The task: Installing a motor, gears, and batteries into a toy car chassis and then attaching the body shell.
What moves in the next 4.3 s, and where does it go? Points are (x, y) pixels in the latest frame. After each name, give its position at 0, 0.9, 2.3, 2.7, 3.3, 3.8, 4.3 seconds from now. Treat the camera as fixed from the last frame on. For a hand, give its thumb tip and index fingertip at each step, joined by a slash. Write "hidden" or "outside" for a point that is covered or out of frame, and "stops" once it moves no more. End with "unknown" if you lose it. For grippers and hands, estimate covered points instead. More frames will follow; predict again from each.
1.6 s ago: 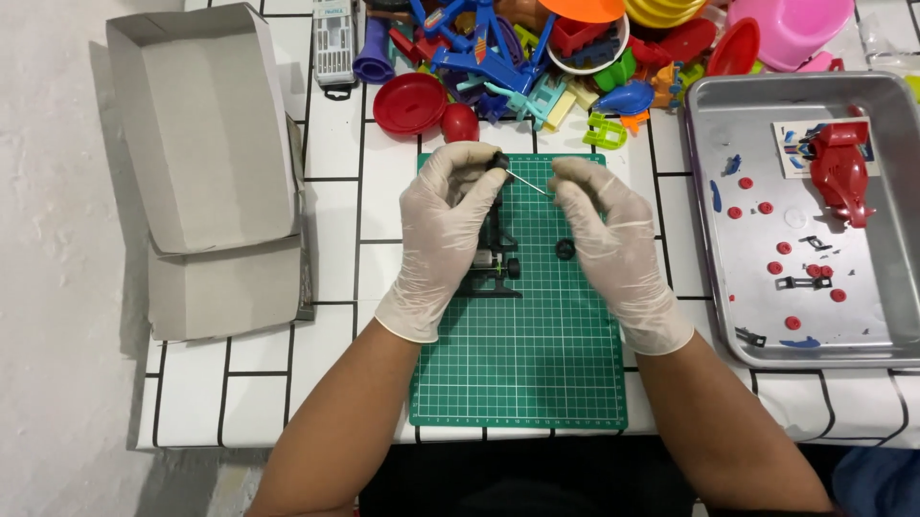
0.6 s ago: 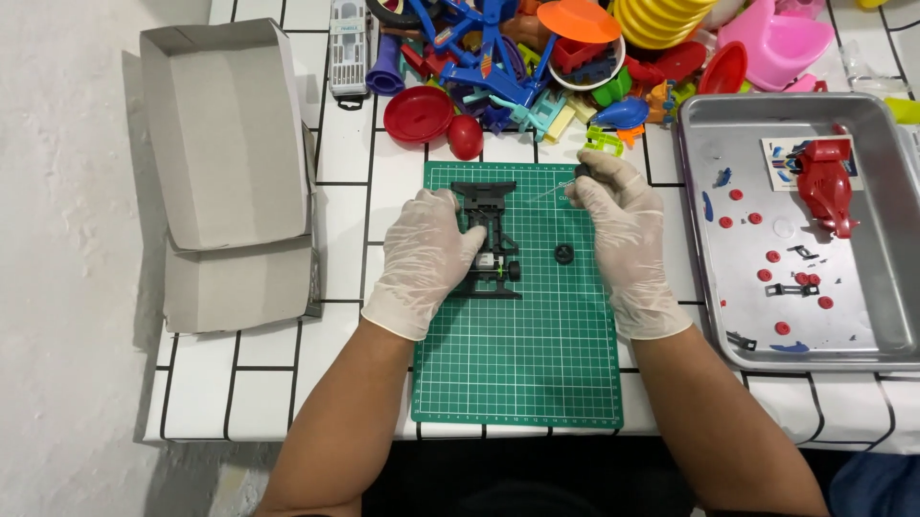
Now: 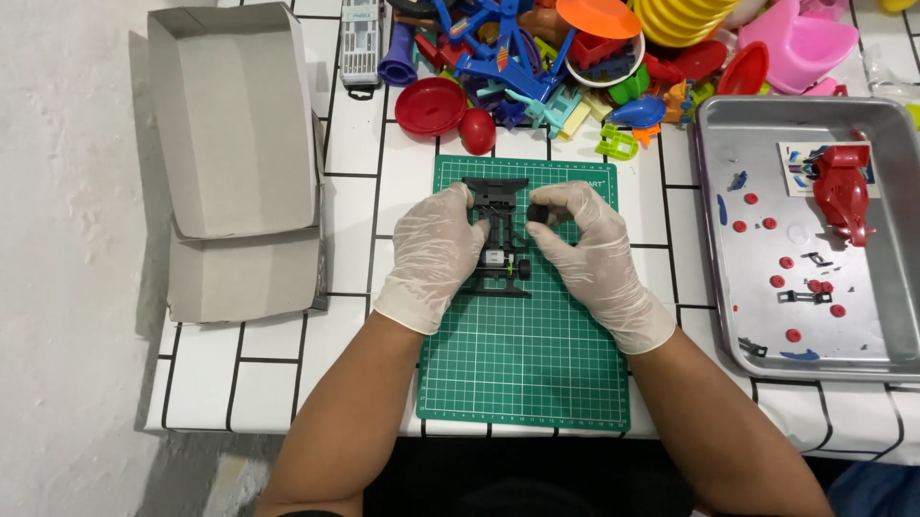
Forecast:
black toy car chassis: (496, 238) (500, 234) (496, 225) (496, 223) (493, 219) (494, 220) (506, 223)
black wheel with metal axle: (538, 214) (545, 211) (561, 201) (555, 205) (583, 190) (581, 190) (565, 190)
left hand: (485, 227)/(471, 208) (491, 221)/(478, 205) (491, 204)/(490, 216) (490, 203)/(489, 218) (501, 189)/(500, 207) (503, 187)/(496, 206) (517, 196)/(511, 216)
right hand: (525, 225)/(533, 197) (533, 220)/(542, 194) (548, 206)/(562, 184) (540, 211)/(555, 188) (581, 194)/(587, 177) (580, 192)/(583, 174) (561, 198)/(567, 173)

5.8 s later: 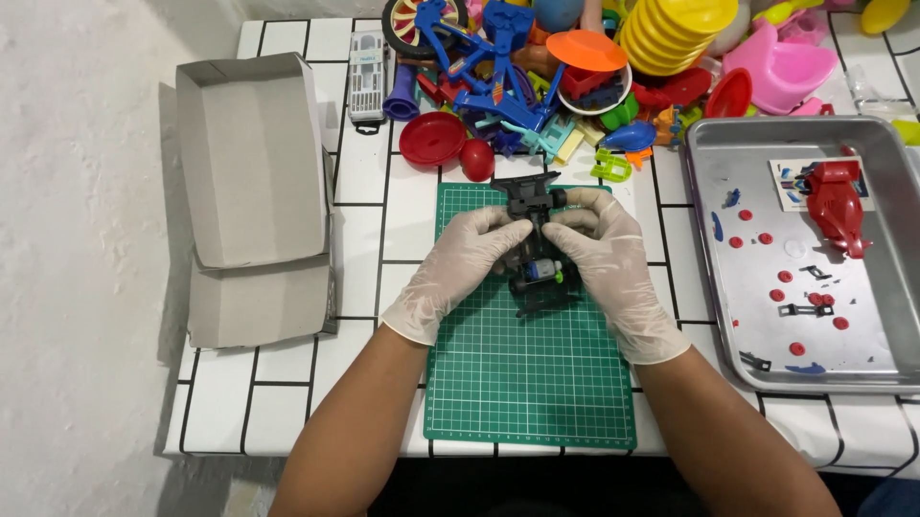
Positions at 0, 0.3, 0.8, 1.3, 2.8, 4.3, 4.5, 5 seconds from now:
black toy car chassis: (536, 244) (570, 236) (515, 269) (482, 171) (507, 195) stops
small black wheel: (575, 275) (575, 275) (575, 275) (575, 275) (549, 233) (544, 235) stops
left hand: (537, 226)/(528, 240) (520, 231)/(550, 222) (491, 207)/(532, 227) (476, 185)/(476, 150) (529, 204)/(527, 186) (528, 212)/(529, 183) (525, 209)/(525, 182) (520, 206)/(525, 195)
right hand: (540, 228)/(559, 196) (561, 212)/(565, 167) (513, 222)/(510, 233) (571, 223)/(566, 203) (554, 230)/(541, 220) (551, 233)/(543, 225) (547, 233)/(540, 224) (543, 235)/(537, 223)

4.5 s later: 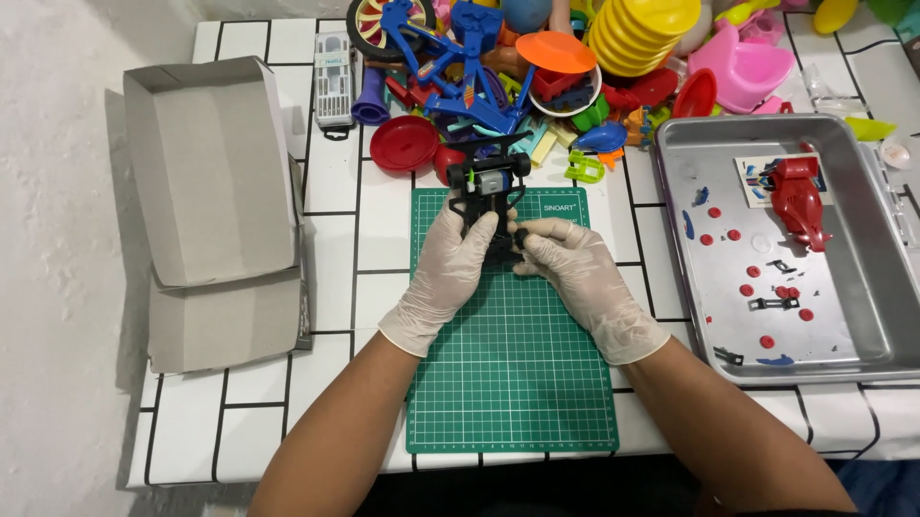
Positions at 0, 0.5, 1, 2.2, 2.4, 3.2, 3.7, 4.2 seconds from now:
left hand: (501, 213)/(500, 186) (496, 210)/(501, 199) (499, 209)/(502, 201) (490, 196)/(484, 190) (494, 200)/(485, 186) (506, 211)/(497, 187) (498, 202)/(498, 194) (495, 202)/(490, 187)
right hand: (524, 237)/(517, 227) (520, 239)/(514, 227) (523, 239)/(516, 231) (512, 245)/(524, 209) (512, 246)/(542, 193) (502, 251)/(504, 231) (500, 248)/(496, 230) (541, 243)/(530, 222)

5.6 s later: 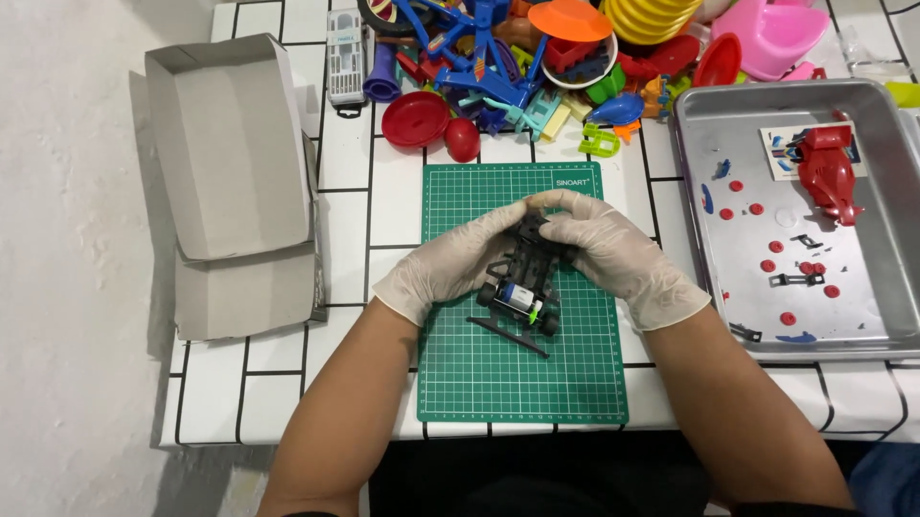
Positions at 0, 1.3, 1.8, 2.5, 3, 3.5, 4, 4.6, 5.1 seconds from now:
black toy car chassis: (526, 274) (526, 261) (531, 259) (525, 256) (525, 256) (513, 243) (515, 226) (510, 220) (510, 216)
black wheel with metal axle: hidden hidden hidden hidden hidden (543, 213) (544, 184) (538, 173) (538, 170)
left hand: (533, 192)/(555, 211) (533, 223)/(537, 217) (533, 216)/(533, 218) (519, 211)/(528, 213) (529, 219)/(537, 219) (524, 204)/(524, 209) (522, 188)/(516, 189) (525, 179)/(523, 182) (519, 174)/(522, 183)
right hand: (539, 229)/(530, 198) (537, 225)/(532, 190) (540, 228)/(542, 185) (529, 236)/(525, 212) (540, 232)/(528, 213) (570, 210)/(547, 186) (553, 204)/(548, 183) (533, 223)/(529, 226) (529, 217)/(529, 219)

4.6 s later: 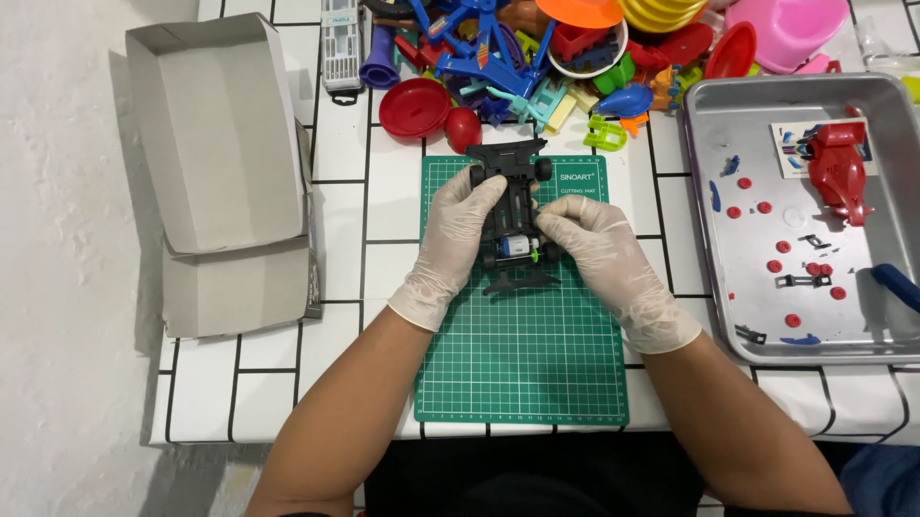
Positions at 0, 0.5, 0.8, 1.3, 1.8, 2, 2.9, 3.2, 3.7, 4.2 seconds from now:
red car body shell: (838, 172) (838, 172) (838, 172) (848, 131) (830, 100) (737, 133) (559, 203) (535, 202) (510, 214) (489, 201)
left hand: (531, 175)/(528, 178) (523, 169)/(526, 178) (494, 166)/(525, 170) (486, 174)/(532, 178) (489, 176)/(538, 185) (491, 177)/(534, 183) (501, 175)/(521, 178) (517, 179)/(536, 179) (502, 186)/(518, 182) (493, 167)/(509, 170)
right hand: (536, 219)/(532, 222) (532, 213)/(532, 215) (629, 166)/(634, 147) (791, 171)/(855, 156) (837, 100)/(820, 53) (762, 143)/(731, 58) (549, 207)/(572, 215) (533, 212)/(546, 218) (507, 243)/(503, 198) (514, 253)/(508, 218)

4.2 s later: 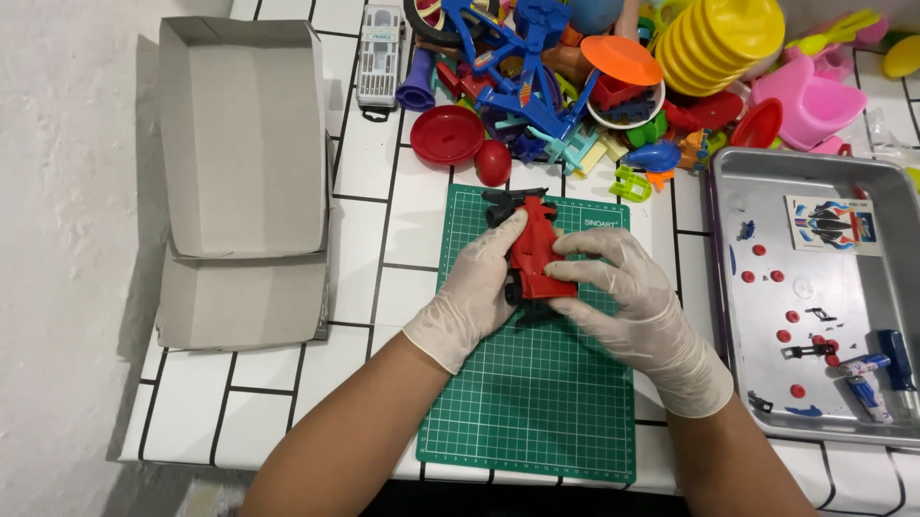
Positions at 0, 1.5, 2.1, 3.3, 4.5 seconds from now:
black wheel with metal axle: hidden (553, 205) (553, 206) (575, 199) (579, 202)
left hand: (529, 210)/(540, 213) (539, 217)/(550, 212) (550, 222)/(551, 213) (575, 241)/(569, 206) (579, 245)/(576, 212)
right hand: (548, 303)/(547, 267) (553, 282)/(553, 273) (549, 287)/(546, 278) (574, 268)/(584, 216) (548, 277)/(563, 215)

